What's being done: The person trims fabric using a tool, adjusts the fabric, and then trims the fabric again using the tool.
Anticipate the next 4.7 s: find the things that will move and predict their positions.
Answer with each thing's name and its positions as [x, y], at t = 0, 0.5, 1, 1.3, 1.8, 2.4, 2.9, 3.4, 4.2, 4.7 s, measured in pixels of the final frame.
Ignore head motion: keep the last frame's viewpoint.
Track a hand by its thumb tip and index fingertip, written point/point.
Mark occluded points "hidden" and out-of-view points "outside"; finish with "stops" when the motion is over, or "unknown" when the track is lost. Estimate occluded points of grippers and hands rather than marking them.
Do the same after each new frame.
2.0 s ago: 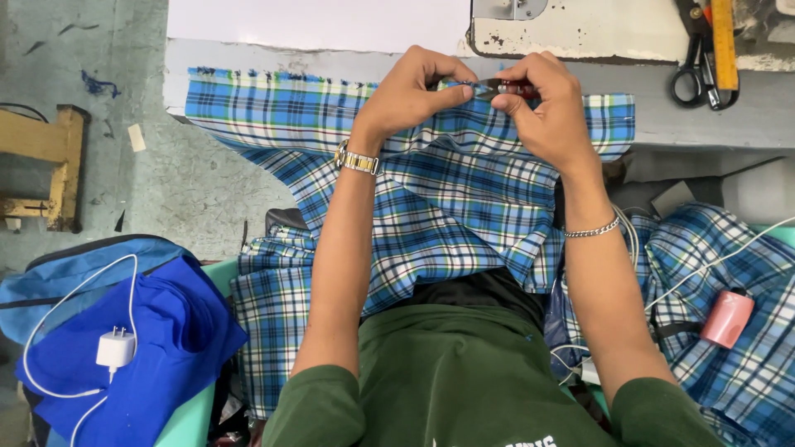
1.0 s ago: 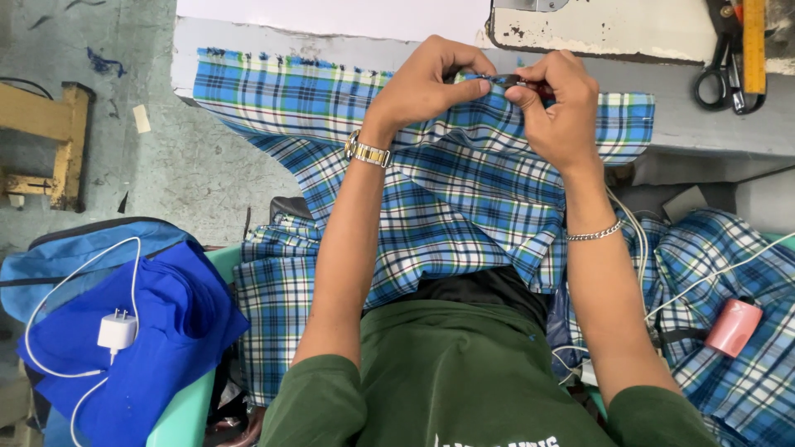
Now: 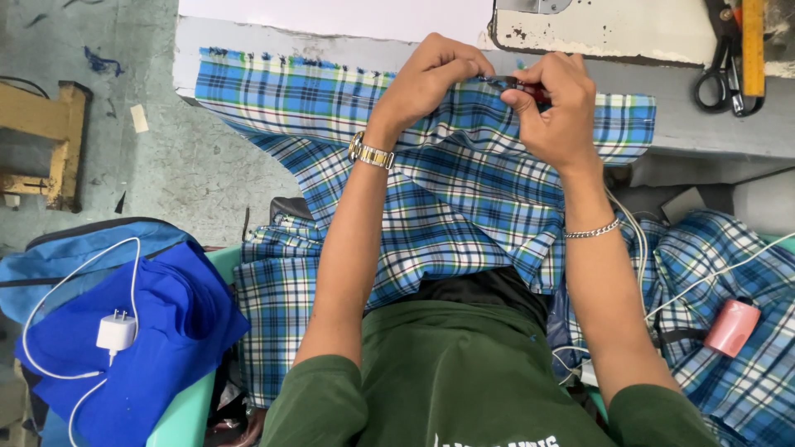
red-handled thread snips: [518, 86] [510, 82] [514, 83] [516, 83] [515, 84] [517, 83] [505, 80] [502, 73] [505, 74] [508, 76]
left hand: [480, 62]/[492, 87] [471, 86]/[489, 97] [470, 85]/[482, 94] [471, 84]/[481, 93] [472, 83]/[480, 91] [470, 76]/[478, 87] [470, 78]/[463, 85] [465, 72]/[469, 70] [467, 68]/[464, 74] [469, 72]/[476, 72]
right hand: [503, 89]/[520, 88] [496, 95]/[518, 86] [499, 100]/[520, 86] [504, 92]/[523, 88] [500, 96]/[522, 85] [500, 95]/[521, 83] [492, 98]/[507, 78] [494, 79]/[508, 74] [497, 73]/[514, 85] [499, 79]/[515, 83]

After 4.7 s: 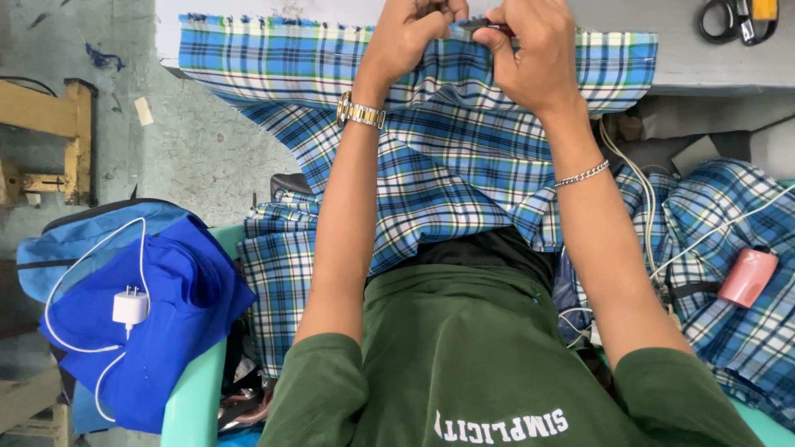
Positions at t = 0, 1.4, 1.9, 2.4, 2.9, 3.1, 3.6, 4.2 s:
left hand: [448, 26]/[456, 25] [463, 29]/[455, 42] [450, 19]/[446, 47] [435, 21]/[457, 41] [445, 32]/[464, 4] [443, 41]/[467, 4] [448, 46]/[468, 7] [449, 46]/[470, 10]
right hand: [479, 30]/[497, 34] [477, 27]/[504, 34] [462, 31]/[486, 24] [461, 39]/[489, 35] [463, 35]/[486, 32] [465, 34]/[492, 34] [460, 46]/[487, 33] [460, 49]/[484, 35]

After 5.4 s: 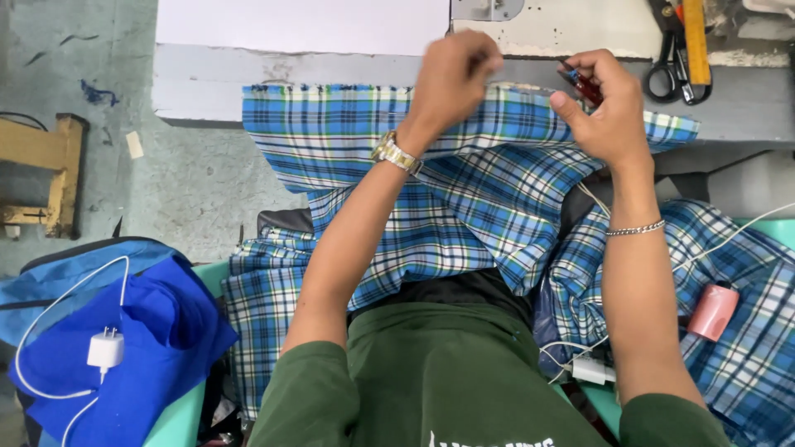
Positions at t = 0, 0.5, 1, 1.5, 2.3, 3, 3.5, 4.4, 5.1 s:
blue plaid fabric piece: [447, 181] [452, 181] [468, 185] [470, 186] [458, 184] [447, 180] stops
red-handled thread snips: [580, 84] [708, 46] [613, 44] [607, 50] [553, 103] [521, 94] [515, 99] stops
left hand: [493, 60]/[500, 67] [506, 111]/[498, 92] [495, 98]/[494, 100] [502, 100]/[497, 106] [506, 108]/[505, 103] [487, 97]/[496, 71] [491, 91]/[499, 70] [483, 101]/[492, 78] [484, 98]/[487, 82]
right hand: [553, 95]/[565, 68] [747, 50]/[694, 32] [585, 56]/[604, 17] [606, 58]/[618, 47] [543, 109]/[531, 95] [509, 106]/[521, 90] [501, 111]/[518, 92] [510, 97]/[524, 106] [510, 100]/[529, 108]

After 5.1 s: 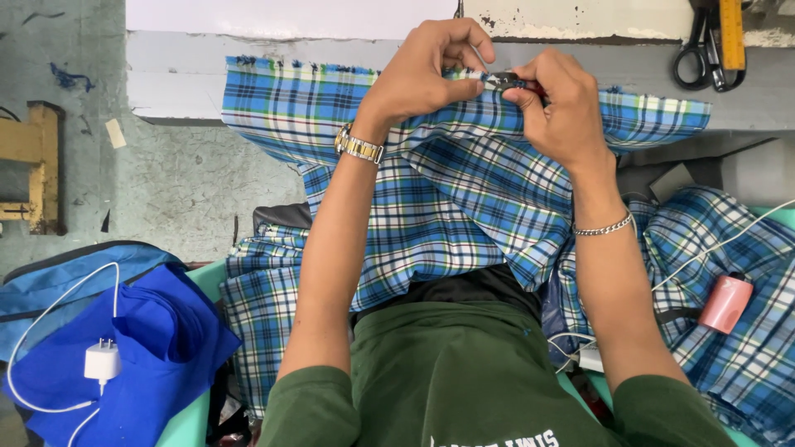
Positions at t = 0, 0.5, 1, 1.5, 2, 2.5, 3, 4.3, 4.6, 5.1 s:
red-handled thread snips: [515, 83] [511, 82] [512, 84] [511, 84] [505, 83] [511, 87] [506, 88] [504, 85] [506, 85] [497, 84]
right hand: [511, 82]/[532, 91] [501, 83]/[523, 88] [500, 86]/[524, 89] [496, 90]/[519, 81] [490, 92]/[515, 85] [502, 84]/[520, 94] [485, 99]/[509, 83] [486, 93]/[510, 85] [496, 85]/[517, 93] [484, 88]/[507, 88]

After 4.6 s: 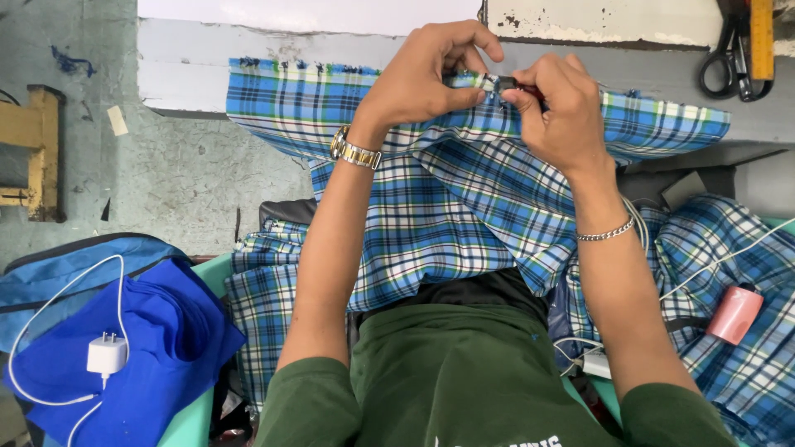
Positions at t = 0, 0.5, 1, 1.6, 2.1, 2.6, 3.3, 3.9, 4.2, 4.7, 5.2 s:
red-handled thread snips: [515, 86] [506, 84] [504, 85] [505, 84] [501, 80] [497, 79] [486, 82] stops
left hand: [485, 91]/[497, 63] [482, 93]/[497, 63] [480, 91]/[497, 63] [471, 99]/[479, 60] [464, 84]/[478, 44] [453, 82]/[477, 43] [445, 85]/[473, 43] [445, 84]/[472, 54] [437, 84]/[472, 54] [437, 84]/[471, 58] [437, 86]/[474, 60]
right hand: [506, 85]/[527, 94] [492, 88]/[516, 89] [489, 90]/[513, 86] [495, 85]/[520, 97] [481, 89]/[503, 79] [476, 92]/[499, 80] [471, 85]/[496, 86] [472, 88]/[497, 87] [467, 95]/[491, 86] [479, 83]/[498, 94] [468, 92]/[491, 91]

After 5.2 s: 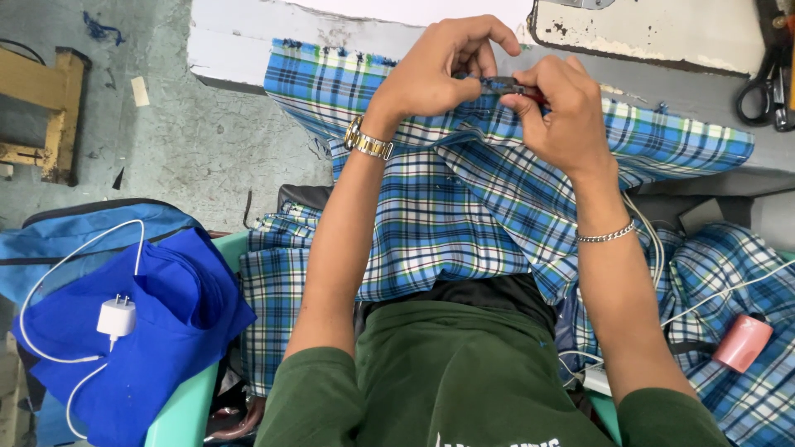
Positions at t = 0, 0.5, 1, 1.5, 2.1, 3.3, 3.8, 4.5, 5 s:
blue plaid fabric piece: [466, 176] [465, 175] [467, 177] [464, 176] [464, 178] [613, 229] [544, 206] [490, 189] [492, 162]
red-handled thread snips: [518, 87] [514, 89] [516, 87] [510, 85] [535, 67] hidden hidden [684, 62] [606, 34]
left hand: [474, 82]/[515, 59] [474, 79]/[514, 58] [474, 78]/[513, 58] [475, 79]/[514, 56] [481, 93]/[489, 64] [444, 187]/[399, 227] unknown
right hand: [502, 92]/[525, 93] [495, 98]/[518, 88] [495, 97]/[519, 87] [503, 81]/[519, 94] [518, 76]/[532, 67] unknown

